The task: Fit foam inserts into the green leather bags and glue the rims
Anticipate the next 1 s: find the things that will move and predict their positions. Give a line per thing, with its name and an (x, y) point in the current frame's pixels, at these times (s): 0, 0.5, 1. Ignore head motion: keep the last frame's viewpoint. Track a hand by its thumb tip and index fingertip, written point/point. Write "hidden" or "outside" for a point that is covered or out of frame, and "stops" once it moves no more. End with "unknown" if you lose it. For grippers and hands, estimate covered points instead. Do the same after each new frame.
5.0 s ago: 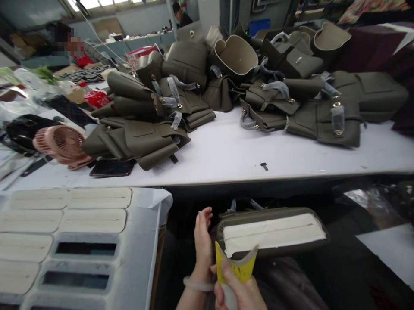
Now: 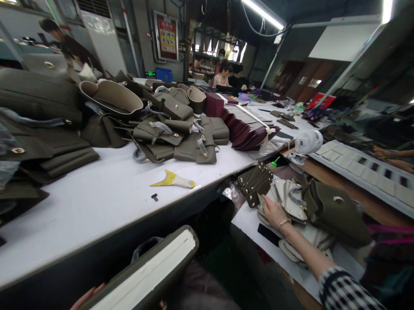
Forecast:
olive green leather bag: hidden (139, 288) (158, 295)
green leather base panel with metal studs: (264, 205) (235, 220) (163, 256)

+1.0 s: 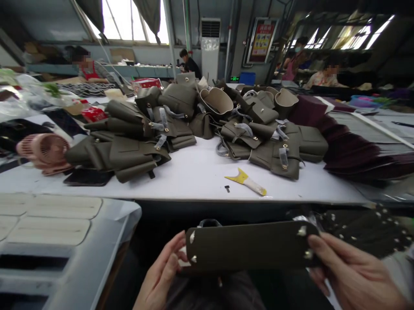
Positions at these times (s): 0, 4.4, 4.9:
olive green leather bag: (239, 274) (221, 241) (221, 240)
green leather base panel with metal studs: (251, 246) (220, 243) (220, 243)
left hand: (174, 250)/(180, 235) (178, 241)/(168, 259) (178, 244)/(169, 261)

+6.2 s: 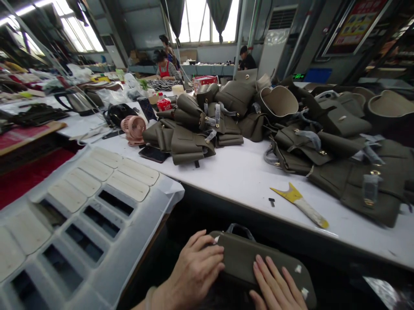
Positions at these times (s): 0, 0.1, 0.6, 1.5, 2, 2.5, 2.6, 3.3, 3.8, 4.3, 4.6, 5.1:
olive green leather bag: (256, 263) (255, 262) (254, 264) (245, 269) (244, 268) (244, 267) (245, 267) (248, 257) (251, 253) (253, 255) (254, 255) (252, 261)
green leather base panel with metal studs: (257, 265) (257, 265) (256, 267) (248, 271) (246, 269) (246, 268) (246, 268) (250, 262) (252, 257) (253, 259) (255, 259) (252, 262)
left hand: (219, 261)/(227, 253) (218, 243)/(223, 238) (224, 232)/(221, 237) (213, 244)/(214, 237) (210, 245)/(213, 245) (210, 244)/(214, 246) (210, 243)/(214, 246) (213, 238)/(217, 229) (214, 242)/(219, 240) (216, 242)/(219, 239) (215, 242)/(218, 238) (223, 255)/(229, 232)
right hand: (257, 288)/(255, 267) (255, 286)/(254, 266) (258, 285)/(253, 265) (232, 232)/(225, 236) (225, 233)/(219, 237) (224, 232)/(221, 237) (224, 231)/(221, 236) (260, 208)/(260, 211) (276, 209)/(277, 213) (288, 213)/(281, 214) (291, 227)/(282, 216) (283, 271)/(285, 244)

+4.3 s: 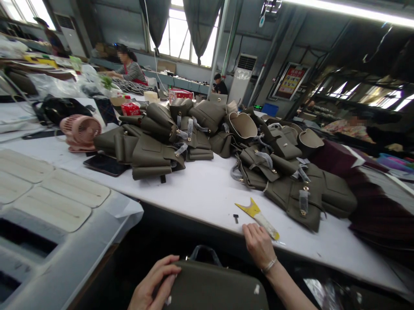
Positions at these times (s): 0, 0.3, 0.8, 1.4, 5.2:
olive green leather bag: (215, 284) (217, 284) (214, 292) (214, 296) hidden
green leather base panel with metal studs: (215, 289) (217, 289) (214, 293) (213, 299) hidden
left hand: (175, 277)/(179, 272) (174, 277)/(179, 271) (182, 292)/(191, 261) (176, 286)/(184, 254) unknown
right hand: (249, 228)/(244, 229) (251, 243)/(244, 232) (244, 296)/(246, 264) (244, 297)/(250, 266) unknown

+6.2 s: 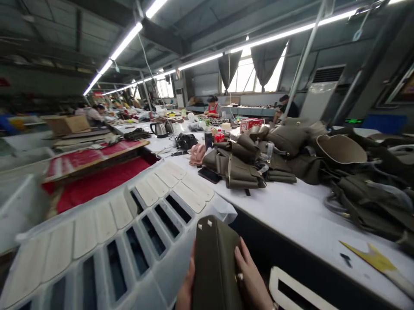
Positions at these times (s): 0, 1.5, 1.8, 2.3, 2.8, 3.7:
olive green leather bag: (220, 267) (253, 283) (256, 290) (255, 297) outside outside
green leather base panel with metal studs: (208, 265) (264, 288) (269, 295) (273, 306) outside outside
left hand: (191, 257)/(199, 239) (255, 286)/(249, 258) (258, 281)/(259, 263) (264, 279)/(254, 246) (274, 305)/(271, 260) (275, 305)/(267, 256)
right hand: (238, 245)/(236, 234) (275, 276)/(265, 273) (275, 282)/(271, 272) (281, 296)/(276, 275) (284, 286)/(280, 260) (271, 273)/(270, 277)

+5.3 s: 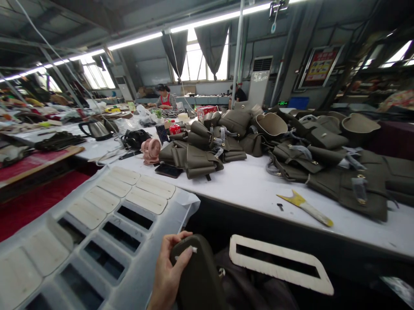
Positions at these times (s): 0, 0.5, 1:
olive green leather bag: (201, 277) (160, 280) (162, 291)
green leather base panel with metal studs: (191, 277) (159, 286) (175, 286)
left hand: (191, 244)/(183, 243) (97, 284)/(91, 268) unknown

